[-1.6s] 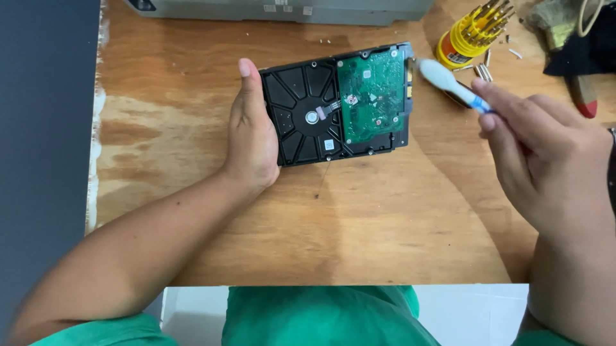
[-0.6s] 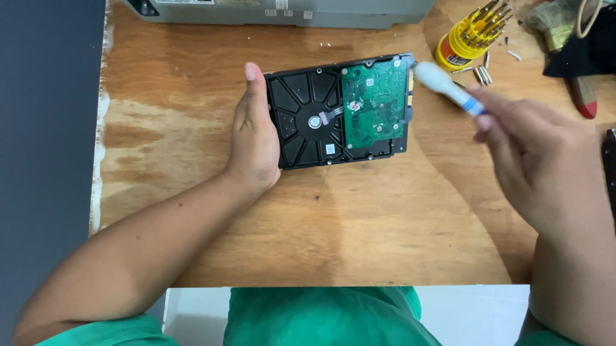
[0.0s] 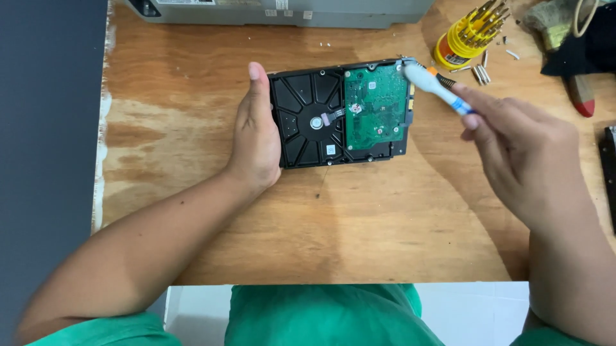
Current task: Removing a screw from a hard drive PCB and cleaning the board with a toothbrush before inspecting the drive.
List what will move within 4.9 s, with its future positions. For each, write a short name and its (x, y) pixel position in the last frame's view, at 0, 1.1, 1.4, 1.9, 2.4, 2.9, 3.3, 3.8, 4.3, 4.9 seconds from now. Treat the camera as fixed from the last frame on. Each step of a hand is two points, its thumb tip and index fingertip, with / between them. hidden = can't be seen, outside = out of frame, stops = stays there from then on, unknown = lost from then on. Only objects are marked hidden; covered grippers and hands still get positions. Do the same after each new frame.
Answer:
white and blue toothbrush: (459, 105) (457, 99) (417, 114) (415, 124) (416, 128) (403, 141) (401, 149) (401, 148) (427, 128) (421, 130)
right hand: (475, 115)/(463, 85) (461, 111)/(459, 78) (432, 124)/(423, 92) (429, 135)/(420, 103) (430, 141)/(419, 106) (417, 153)/(406, 119) (421, 158)/(408, 125) (419, 159)/(405, 127) (439, 142)/(432, 103) (436, 140)/(430, 105)

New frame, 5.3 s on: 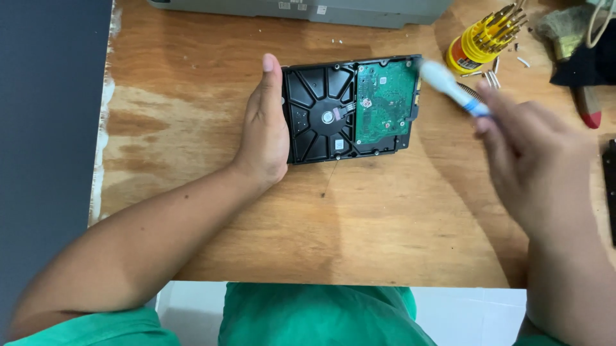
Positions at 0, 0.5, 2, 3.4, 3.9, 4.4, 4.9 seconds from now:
white and blue toothbrush: (475, 107) (456, 119) (466, 108) (480, 96) (478, 101) (496, 98) (488, 108)
right hand: (481, 120)/(480, 85) (468, 129)/(465, 94) (475, 122)/(469, 88) (490, 109)/(475, 80) (488, 113)/(476, 82) (504, 107)/(490, 80) (497, 119)/(487, 89)

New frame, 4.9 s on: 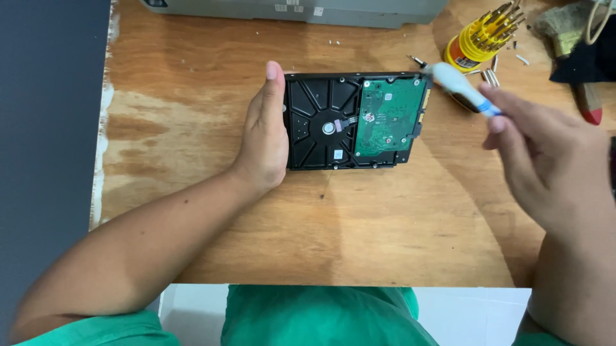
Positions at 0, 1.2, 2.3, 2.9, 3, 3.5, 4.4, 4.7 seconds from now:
black hard drive with green circuit board: (356, 120) (350, 111) (347, 107) (339, 99) stops
white and blue toothbrush: (486, 107) (487, 102) (477, 107) (471, 110) (476, 108) (444, 137) (475, 120) (458, 133)
left hand: (270, 72)/(282, 63) (258, 65)/(268, 64) (254, 65)/(264, 65) (244, 63)/(255, 63) stops
right hand: (495, 118)/(485, 87) (495, 115)/(479, 82) (484, 120)/(469, 89) (485, 123)/(468, 94) (482, 125)/(466, 93) (460, 149)/(442, 117) (486, 128)/(472, 107) (475, 139)/(457, 119)

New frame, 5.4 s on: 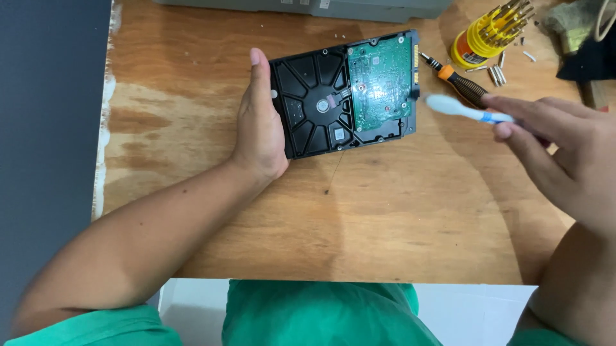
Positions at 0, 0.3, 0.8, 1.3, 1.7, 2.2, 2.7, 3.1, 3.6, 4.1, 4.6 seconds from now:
black hard drive with green circuit board: (346, 95) (347, 94) (347, 96) (348, 97) (349, 98) (352, 99) (355, 104) (360, 107) (362, 111) (364, 118) (363, 119)
white and blue toothbrush: (488, 117) (484, 117) (481, 124) (468, 132) (467, 133) (490, 112) (452, 127) (434, 116) (412, 123) (405, 141) (460, 106)
left hand: (253, 56)/(261, 57) (254, 56)/(261, 57) (253, 57)/(262, 56) (255, 58)/(263, 55) (259, 57)/(265, 55) (260, 59)/(269, 56) (272, 65)/(282, 54) (277, 68)/(300, 51) (279, 77)/(323, 75) (289, 88)/(332, 85) (289, 92)/(329, 86)
right hand: (497, 125)/(484, 101) (497, 126)/(483, 104) (492, 134)/(473, 109) (486, 141)/(468, 120) (485, 139)/(467, 119) (502, 119)/(489, 95) (467, 135)/(453, 102) (457, 129)/(445, 98) (444, 146)/(418, 119) (438, 155)/(418, 132) (498, 134)/(470, 95)

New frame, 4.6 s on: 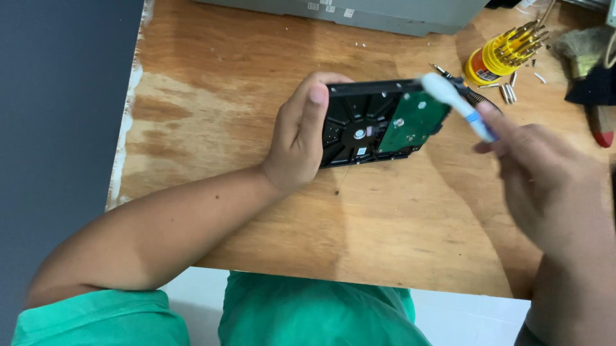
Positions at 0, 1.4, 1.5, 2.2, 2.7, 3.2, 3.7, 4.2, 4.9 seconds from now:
black hard drive with green circuit board: (384, 122) (372, 111) (372, 111) (372, 111) (371, 110) (370, 109) (371, 108) (370, 108) (364, 99)
white and blue toothbrush: (475, 118) (494, 93) (454, 119) (401, 155) (427, 139) (456, 116) (484, 98) (463, 114) (439, 145)
left hand: (318, 91)/(353, 89) (302, 66)/(313, 53) (301, 67)/(310, 54) (303, 67)/(314, 56) (301, 65)/(302, 58) (301, 65)/(308, 56) (302, 65)/(304, 57) (300, 64)/(305, 56) (293, 59)/(297, 54)
right hand: (509, 148)/(486, 108) (519, 124)/(502, 87) (484, 145)/(469, 109) (442, 171)/(427, 133) (465, 157)/(456, 121) (489, 134)/(481, 106) (504, 121)/(497, 94) (487, 134)/(477, 106) (475, 154)/(457, 133)

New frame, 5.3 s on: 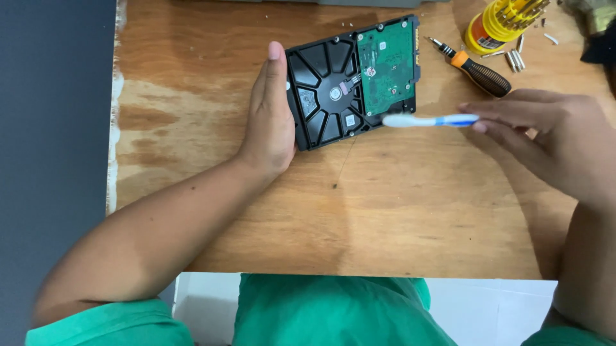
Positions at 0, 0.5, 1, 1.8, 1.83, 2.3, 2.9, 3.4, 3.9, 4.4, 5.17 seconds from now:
black hard drive with green circuit board: (354, 84) (354, 84) (354, 83) (354, 83) (354, 84) (353, 83) (355, 84) (355, 83) (357, 85) (357, 85) (366, 92)
white and blue toothbrush: (442, 121) (463, 107) (447, 113) (441, 109) (437, 110) (443, 104) (421, 119) (410, 99) (390, 121) (376, 120) hidden
left hand: (270, 50)/(280, 44) (271, 51)/(279, 44) (271, 50)/(277, 43) (273, 51)/(280, 42) (273, 50)/(279, 43) (272, 50)/(280, 43) (273, 52)/(279, 44) (275, 55)/(280, 41) (274, 56)/(285, 39) (270, 56)/(286, 37) (307, 69)/(321, 71)
right hand: (482, 126)/(466, 105) (498, 111)/(484, 91) (489, 116)/(475, 96) (477, 105)/(465, 87) (472, 108)/(459, 91) (477, 99)/(463, 84) (460, 122)/(442, 99) (460, 124)/(429, 91) (422, 157)/(401, 112) (405, 163)/(383, 125) unknown

